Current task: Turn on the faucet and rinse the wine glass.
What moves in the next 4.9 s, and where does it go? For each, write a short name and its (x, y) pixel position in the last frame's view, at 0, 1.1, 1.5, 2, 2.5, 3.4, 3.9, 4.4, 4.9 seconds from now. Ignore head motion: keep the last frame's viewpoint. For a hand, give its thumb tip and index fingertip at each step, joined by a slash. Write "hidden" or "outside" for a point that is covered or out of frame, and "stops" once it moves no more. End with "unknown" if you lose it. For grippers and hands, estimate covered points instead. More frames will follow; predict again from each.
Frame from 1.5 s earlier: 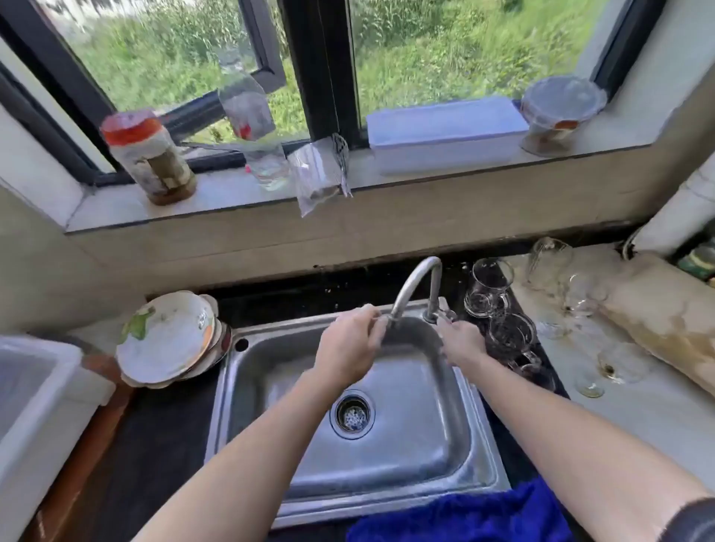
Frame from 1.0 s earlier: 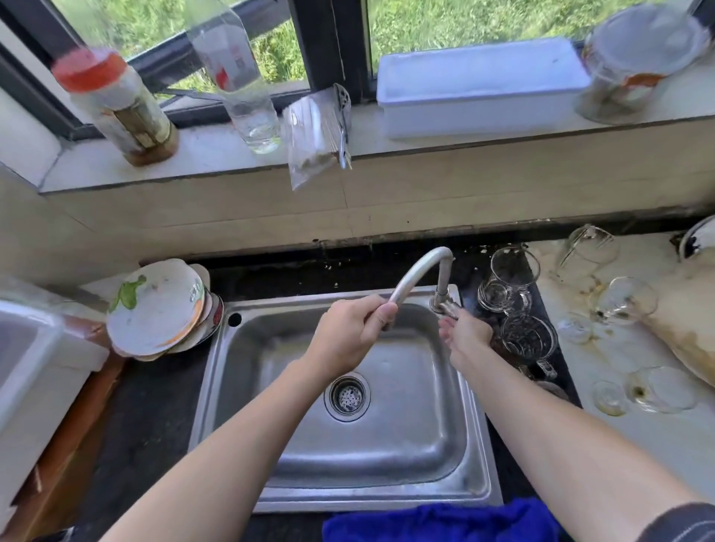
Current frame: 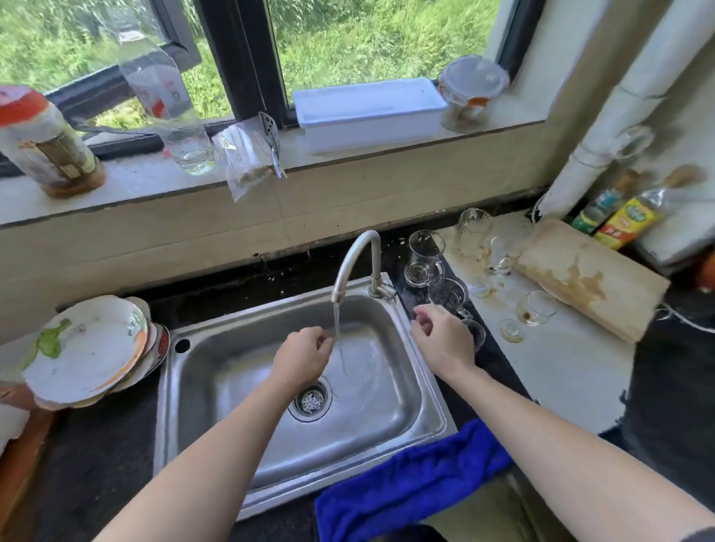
small clear wine glass: (473, 335) (365, 357) (337, 366) (337, 375) (330, 361) (334, 358) (324, 345) (336, 350) (331, 362)
left hand: (329, 337)/(323, 352) (320, 409)/(317, 416) (323, 403)/(312, 381) (326, 413)/(320, 395) (316, 389)/(314, 384) (310, 382)/(315, 390) (289, 342)/(281, 343) (320, 365)/(321, 358) (311, 359)/(314, 352)
right hand: (414, 321)/(413, 313) (360, 361)/(372, 331) (322, 357)/(343, 338) (321, 362)/(332, 348) (331, 359)/(327, 343) (328, 352)/(329, 339) (333, 329)/(336, 337) (339, 356)/(335, 354) (344, 367)/(328, 361)

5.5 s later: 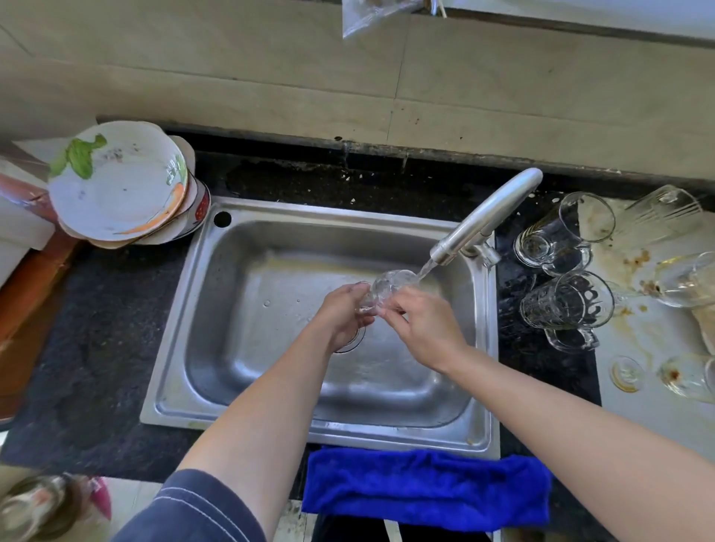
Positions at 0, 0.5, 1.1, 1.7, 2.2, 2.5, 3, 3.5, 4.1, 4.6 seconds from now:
small clear wine glass: (389, 291) (376, 308) (398, 280) (397, 289) (400, 294) (396, 286) (391, 283) (412, 271) (400, 270) (403, 279)
left hand: (367, 292)/(371, 291) (352, 298)/(353, 300) (359, 302)/(376, 290) (366, 287)/(370, 282) (362, 285)/(356, 281) (353, 280)/(346, 272) (337, 284)/(339, 277) (359, 281)/(349, 272) (353, 261)/(349, 257) (359, 279)/(363, 282)
right hand: (380, 310)/(386, 319) (412, 340)/(394, 322) (394, 301)/(388, 286) (396, 319)/(386, 307) (398, 280)/(388, 284) (428, 267)/(398, 280) (410, 267)/(386, 289) (403, 274)/(421, 263) (411, 238)/(411, 272) (408, 249)/(420, 261)

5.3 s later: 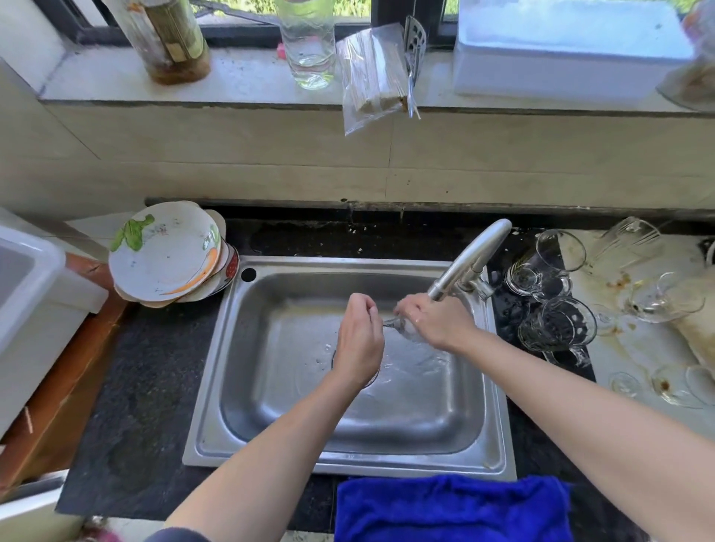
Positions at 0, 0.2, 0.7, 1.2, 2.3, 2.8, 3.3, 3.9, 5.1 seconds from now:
small clear wine glass: (404, 323) (411, 322) (409, 313) (409, 306) (441, 316) (443, 322) (464, 310) (443, 340) (404, 331)
left hand: (371, 306)/(374, 312) (364, 304)/(367, 310) (366, 329)/(368, 332) (372, 315)/(370, 322) (425, 320)/(416, 312) (420, 310)/(414, 309) (424, 310)/(436, 302) (444, 309)/(446, 296) (336, 320)/(347, 317)
right hand: (410, 299)/(405, 316) (409, 290)/(408, 312) (430, 277)/(415, 294) (447, 278)/(412, 290) (432, 330)/(442, 293) (438, 340)/(448, 303) (467, 302)/(481, 283) (448, 337)/(431, 364) (394, 306)/(407, 330)

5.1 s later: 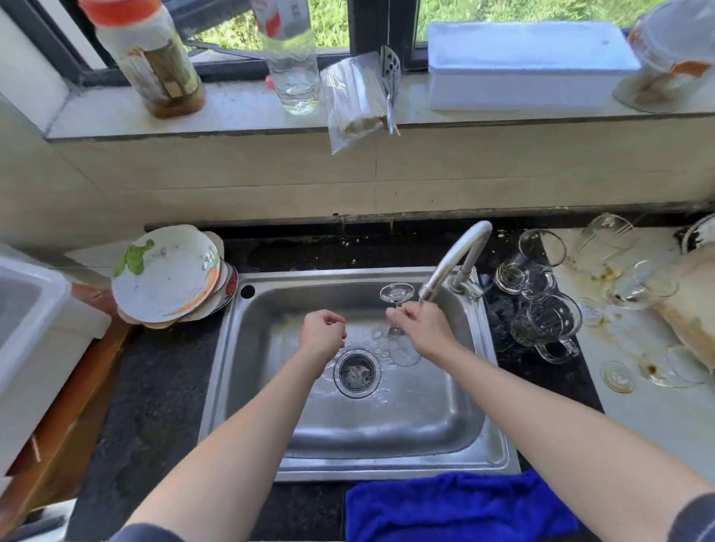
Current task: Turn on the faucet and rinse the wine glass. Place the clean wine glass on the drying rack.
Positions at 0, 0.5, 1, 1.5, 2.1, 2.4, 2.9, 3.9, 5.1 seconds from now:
small clear wine glass: (400, 333) (611, 372) outside hidden hidden hidden hidden hidden hidden
left hand: (335, 328)/(344, 324) (517, 347)/(517, 355) outside outside unknown
right hand: (389, 310)/(403, 332) (612, 340)/(625, 383) outside unknown

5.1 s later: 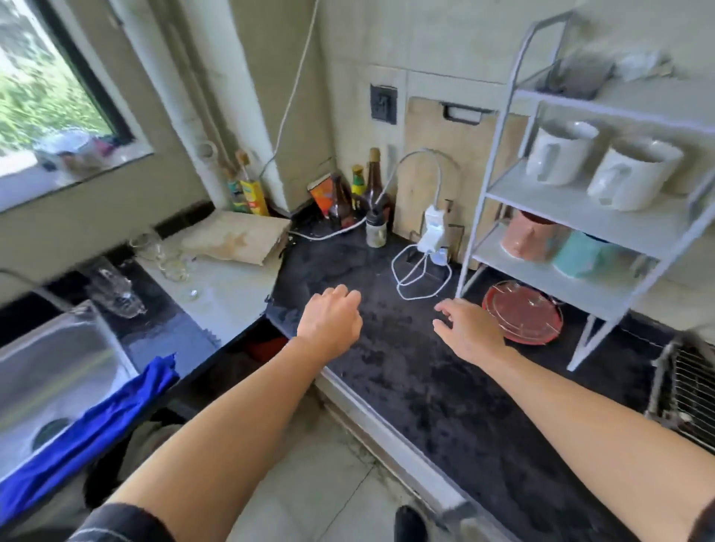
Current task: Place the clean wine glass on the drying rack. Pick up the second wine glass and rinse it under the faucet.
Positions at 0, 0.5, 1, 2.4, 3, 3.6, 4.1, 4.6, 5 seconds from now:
stained clear wine glass: (179, 274) (179, 274) (172, 270) (30, 378) (26, 371) (18, 367) (1, 367) outside (19, 355)
left hand: (358, 306)/(355, 302) (199, 277)/(198, 274) (118, 316)/(119, 319) (21, 412)/(21, 408) (16, 396)/(25, 394) (4, 389)/(11, 395) outside outside (7, 372)/(12, 368)
right hand: (436, 318)/(436, 308) (266, 262)/(267, 257) (165, 275)/(164, 251) outside/(12, 357) outside outside outside outside (4, 343)/outside

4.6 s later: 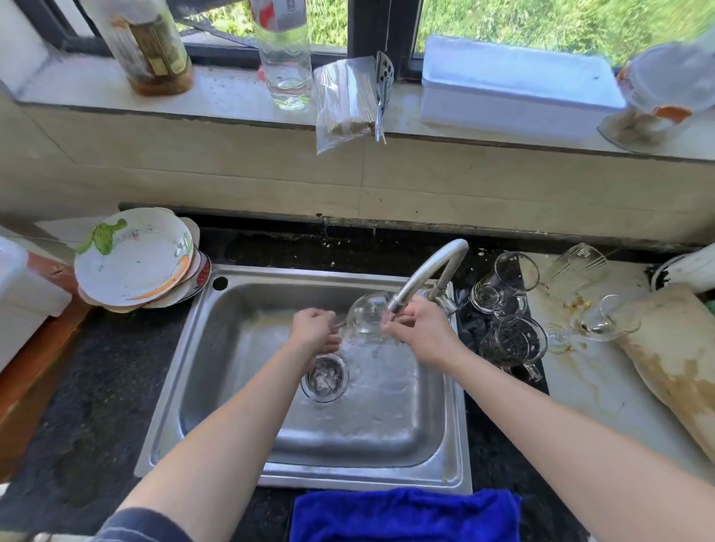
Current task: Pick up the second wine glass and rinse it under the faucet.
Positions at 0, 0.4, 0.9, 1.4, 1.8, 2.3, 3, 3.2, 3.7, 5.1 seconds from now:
stained clear wine glass: (366, 316) (382, 330) (367, 323) (368, 322) (367, 334) (361, 335) (369, 342) (369, 336) (373, 327) (385, 333)
left hand: (329, 316)/(333, 319) (361, 337)/(366, 333) (337, 304)/(347, 303) (338, 311)/(347, 309) (343, 320)/(348, 323) (329, 323)/(335, 323) (331, 320)/(339, 316) (330, 316)/(338, 311) (329, 314)/(337, 310) (352, 325)/(344, 338)
right hand: (381, 324)/(383, 325) (403, 345)/(402, 342) (388, 351)/(371, 328) (376, 355)/(366, 333) (383, 352)/(369, 338) (377, 346)/(368, 322) (402, 311)/(384, 319) (403, 304)/(382, 309) (401, 302)/(375, 309) (391, 308)/(389, 320)

